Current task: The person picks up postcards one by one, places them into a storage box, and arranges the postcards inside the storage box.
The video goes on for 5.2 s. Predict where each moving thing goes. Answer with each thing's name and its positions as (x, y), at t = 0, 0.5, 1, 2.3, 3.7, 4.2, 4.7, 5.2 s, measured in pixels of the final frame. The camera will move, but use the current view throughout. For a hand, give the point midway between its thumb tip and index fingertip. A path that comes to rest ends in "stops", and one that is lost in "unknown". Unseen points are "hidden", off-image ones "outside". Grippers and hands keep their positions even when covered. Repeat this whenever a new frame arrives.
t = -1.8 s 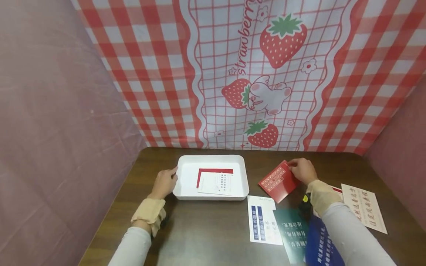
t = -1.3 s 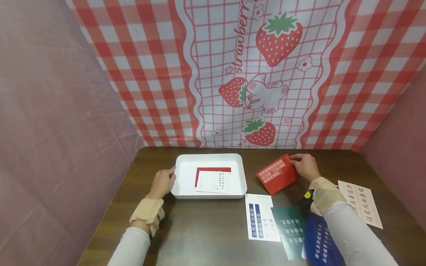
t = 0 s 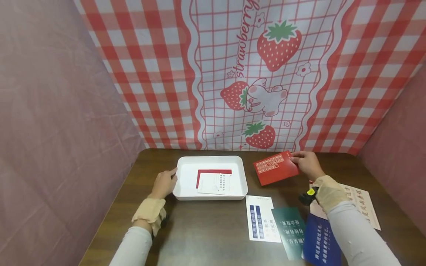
red postcard with white text: (276, 168) (276, 168) (272, 164) (256, 160) (232, 166) (225, 170) (222, 175) (217, 177)
right hand: (293, 156) (294, 156) (290, 154) (276, 152) (251, 158) (245, 162) (240, 165) (236, 170)

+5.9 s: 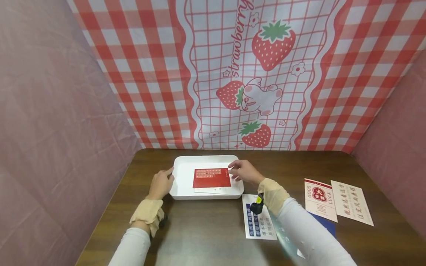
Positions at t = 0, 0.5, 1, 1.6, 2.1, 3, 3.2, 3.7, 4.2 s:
right hand: (233, 169) (241, 166) (249, 176) (252, 187) (253, 200) (257, 205) (258, 203) (260, 203) (261, 200)

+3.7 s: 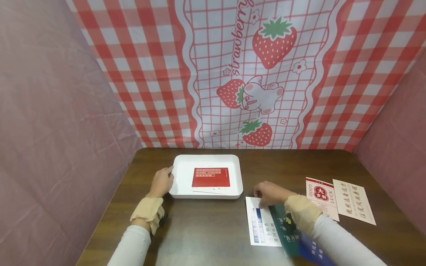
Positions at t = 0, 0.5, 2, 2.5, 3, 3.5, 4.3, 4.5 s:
white postcard with blue stripes: (264, 222) (264, 223) (250, 213) (246, 208) (243, 199) (239, 183) (238, 161) (234, 161)
right hand: (261, 202) (262, 199) (262, 192) (261, 188) (259, 181) (259, 171) (259, 159) (256, 160)

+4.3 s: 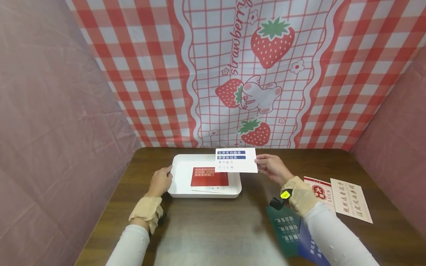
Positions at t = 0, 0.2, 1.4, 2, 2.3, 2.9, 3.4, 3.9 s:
white postcard with blue stripes: (236, 160) (233, 161) (214, 171) (209, 176) stops
right hand: (258, 159) (254, 159) (234, 166) (244, 163) (245, 168) (252, 171) (261, 179) (267, 187)

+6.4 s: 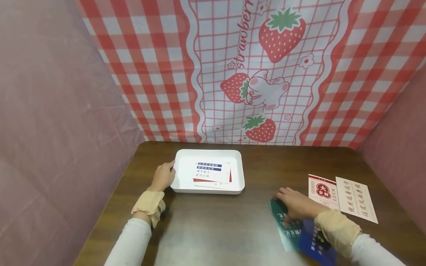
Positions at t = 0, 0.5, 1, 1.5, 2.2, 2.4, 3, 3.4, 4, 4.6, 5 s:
dark green postcard: (289, 225) (290, 228) (292, 229) (291, 227) (290, 225) (289, 224) (283, 219) (279, 216) (277, 212) (274, 209) (272, 206)
right hand: (281, 213) (284, 208) (286, 206) (286, 202) (285, 197) (285, 196) (285, 193) (286, 191) (285, 188) (285, 187) (284, 184)

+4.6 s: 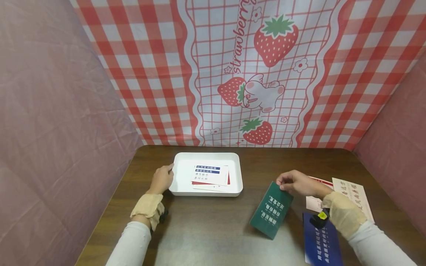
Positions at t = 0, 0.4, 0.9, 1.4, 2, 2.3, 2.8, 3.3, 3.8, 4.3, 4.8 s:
dark green postcard: (272, 210) (270, 207) (268, 204) (265, 197) (260, 183) (260, 178) (259, 174) (258, 170) (256, 166) (251, 165) (244, 167)
right hand: (282, 188) (282, 185) (280, 182) (279, 177) (280, 169) (280, 167) (280, 164) (280, 163) (278, 160) (272, 159) (266, 159)

